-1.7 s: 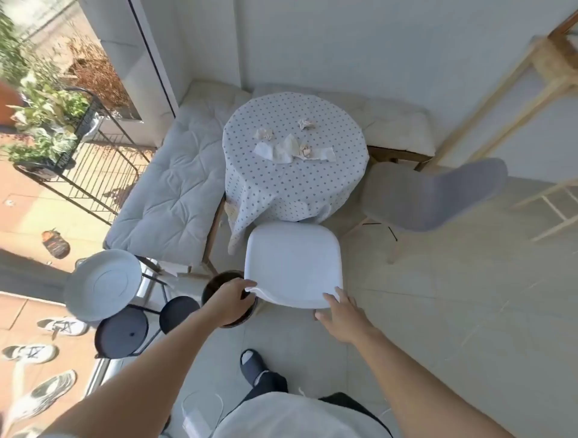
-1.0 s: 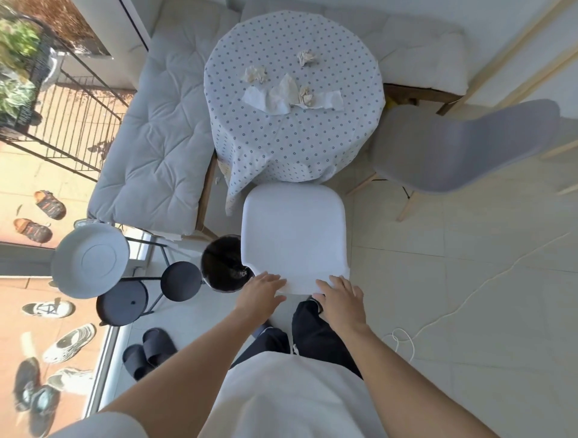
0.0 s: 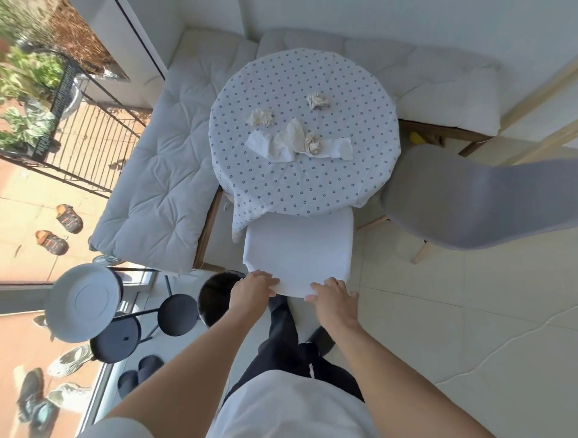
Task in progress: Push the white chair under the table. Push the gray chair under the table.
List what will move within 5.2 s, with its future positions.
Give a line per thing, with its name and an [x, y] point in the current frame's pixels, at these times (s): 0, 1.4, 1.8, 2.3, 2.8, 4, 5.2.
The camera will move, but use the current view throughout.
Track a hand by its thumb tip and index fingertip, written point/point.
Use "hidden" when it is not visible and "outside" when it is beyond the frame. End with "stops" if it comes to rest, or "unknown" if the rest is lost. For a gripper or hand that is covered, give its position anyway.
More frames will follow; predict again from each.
white chair: [298, 253] [328, 242] stops
gray chair: [474, 200] [474, 200] [474, 200] [474, 200] [474, 200] [485, 186] [456, 186]
left hand: [268, 288]/[277, 275] [355, 223]/[354, 224] [461, 227]/[457, 226] outside outside outside outside/[562, 184]
right hand: [309, 294]/[313, 288] [409, 256]/[419, 257] [537, 286]/[542, 282] outside outside outside outside/[573, 162]

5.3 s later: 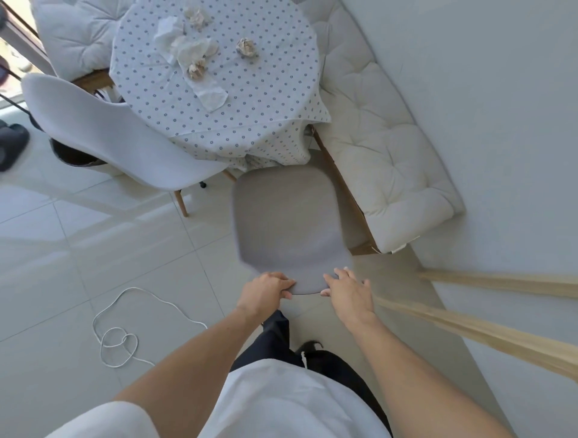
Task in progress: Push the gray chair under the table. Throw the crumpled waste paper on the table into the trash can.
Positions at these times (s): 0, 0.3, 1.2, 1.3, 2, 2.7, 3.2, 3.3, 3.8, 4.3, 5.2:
gray chair: [291, 230] [294, 210] [295, 173] [294, 172] [298, 183] [288, 170] [268, 179] stops
left hand: [288, 289]/[293, 278] [291, 259]/[296, 250] [311, 197]/[312, 191] [310, 196]/[311, 190] [301, 222]/[305, 214] [290, 193]/[285, 194] [245, 182]/[246, 175] [226, 178]/[229, 171] [73, 165]/[81, 152] outside outside/[8, 15]
right hand: [328, 290]/[328, 280] [336, 264]/[332, 250] [345, 183]/[346, 179] [344, 181]/[346, 176] [339, 210]/[349, 206] [324, 184]/[329, 180] [311, 154]/[319, 149] [302, 143]/[310, 136] [220, 106]/[231, 96] [163, 69]/[175, 64] [155, 29]/[177, 30]

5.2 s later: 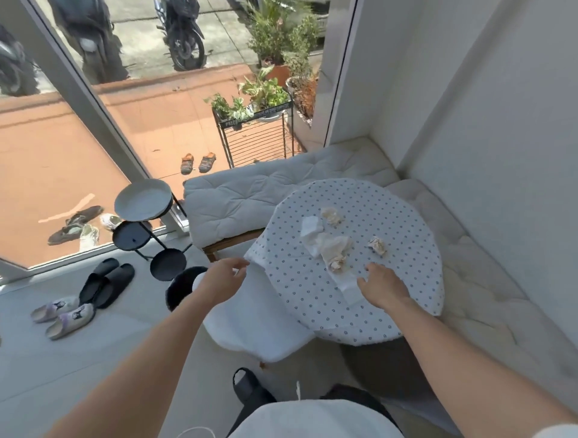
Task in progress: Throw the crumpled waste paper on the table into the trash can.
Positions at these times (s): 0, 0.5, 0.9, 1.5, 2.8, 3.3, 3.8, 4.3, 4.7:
crumpled paper ball: [377, 246] [377, 246] [377, 246] [377, 253] [338, 278] [286, 300] [223, 274] [193, 281] [193, 292]
brownish crumpled paper ball: [337, 263] [337, 263] [337, 263] [337, 271] [265, 268] [205, 288] [153, 271] [135, 271] [137, 289]
left hand: [244, 266]/[249, 263] [289, 241]/[293, 242] [329, 241]/[330, 241] [339, 261]/[343, 256] [251, 272]/[252, 270] [181, 311]/[182, 308] [106, 283]/[100, 282] [75, 260]/[70, 261] [90, 269]/[85, 271]
right hand: [359, 276]/[368, 268] [373, 270]/[383, 266] [384, 250]/[392, 244] [378, 252]/[373, 243] [328, 287]/[323, 279] [269, 328]/[266, 320] [185, 294]/[183, 286] [134, 279]/[134, 273] [141, 277]/[144, 272]

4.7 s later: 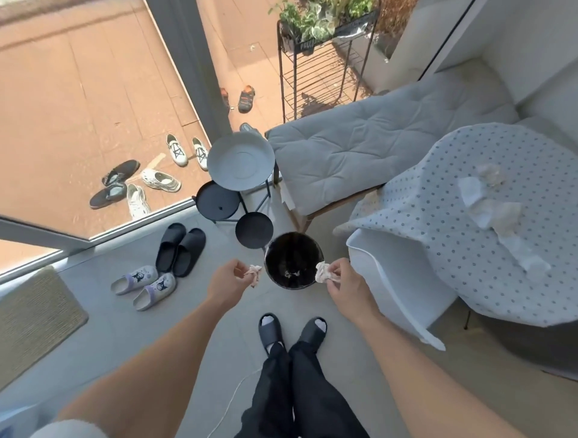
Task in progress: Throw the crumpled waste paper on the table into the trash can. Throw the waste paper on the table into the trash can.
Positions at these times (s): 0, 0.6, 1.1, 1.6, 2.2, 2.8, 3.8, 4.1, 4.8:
crumpled paper ball: [324, 273] [313, 278] [298, 263] stops
brownish crumpled paper ball: [254, 273] [271, 274] [282, 267] stops
cream tissue sheet: [505, 216] [505, 216] [505, 216] [505, 216] [505, 216] [505, 216] [485, 220] [483, 220] [466, 203]
long white tissue sheet: [528, 256] [528, 256] [528, 256] [528, 256] [528, 256] [528, 256] [490, 249] [484, 250] [485, 252]
left hand: [253, 274]/[247, 276] [273, 259]/[269, 261] [281, 258]/[275, 254] [320, 250]/[313, 240] [413, 201]/[406, 193] [485, 196]/[479, 192] [504, 216]/[502, 209] [502, 208]/[504, 210] [492, 187]/[493, 187]
right hand: [329, 281]/[332, 274] [310, 266]/[314, 262] [315, 257]/[319, 249] [378, 232]/[383, 221] [518, 250]/[529, 242] [563, 251]/[577, 256] [527, 256]/[526, 251] [531, 262]/[528, 259] [528, 262]/[529, 256]

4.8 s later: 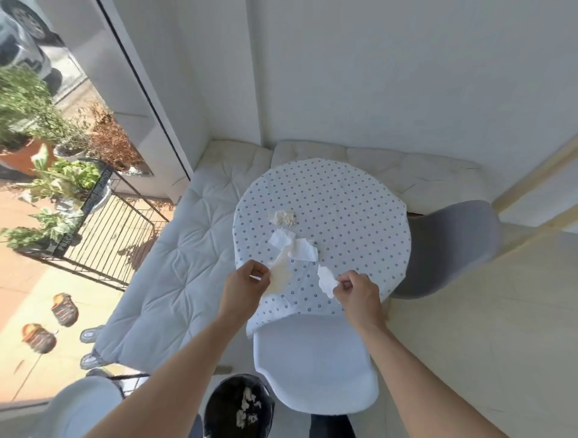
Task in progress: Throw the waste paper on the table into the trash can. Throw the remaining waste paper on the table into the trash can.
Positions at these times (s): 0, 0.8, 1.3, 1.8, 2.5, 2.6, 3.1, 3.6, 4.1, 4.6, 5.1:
cream tissue sheet: [279, 271] [202, 392] [224, 423] [240, 430] [242, 408] stops
long white tissue sheet: [327, 281] [232, 396] [241, 432] [256, 426] [252, 407] stops
left hand: [267, 275]/[267, 277] [167, 432]/[166, 435] outside outside [215, 437]/[217, 433] [212, 435]/[214, 431] outside [157, 435]/[170, 426] [208, 323]/[216, 322] [263, 259]/[265, 259] [291, 248]/[282, 244]
right hand: [342, 290]/[338, 286] [222, 424]/[216, 420] [221, 435]/[217, 436] [240, 427]/[238, 425] [242, 418]/[241, 416] [241, 418]/[239, 415] outside [241, 419]/[242, 409] [307, 324]/[308, 318] [313, 243]/[315, 241] [292, 219]/[295, 211]

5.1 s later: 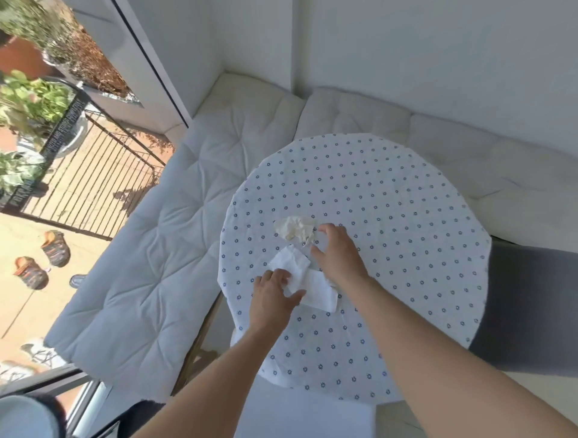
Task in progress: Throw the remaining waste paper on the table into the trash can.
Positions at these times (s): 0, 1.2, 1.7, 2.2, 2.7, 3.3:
folded white tissue sheet: [303, 278] [218, 365] outside outside outside outside
loosely crumpled white paper: [297, 229] [266, 320] outside outside outside outside
left hand: [303, 290]/[291, 277] [194, 382]/[186, 390] outside outside outside outside
right hand: [313, 244]/[320, 229] [286, 336]/[288, 330] outside outside outside outside

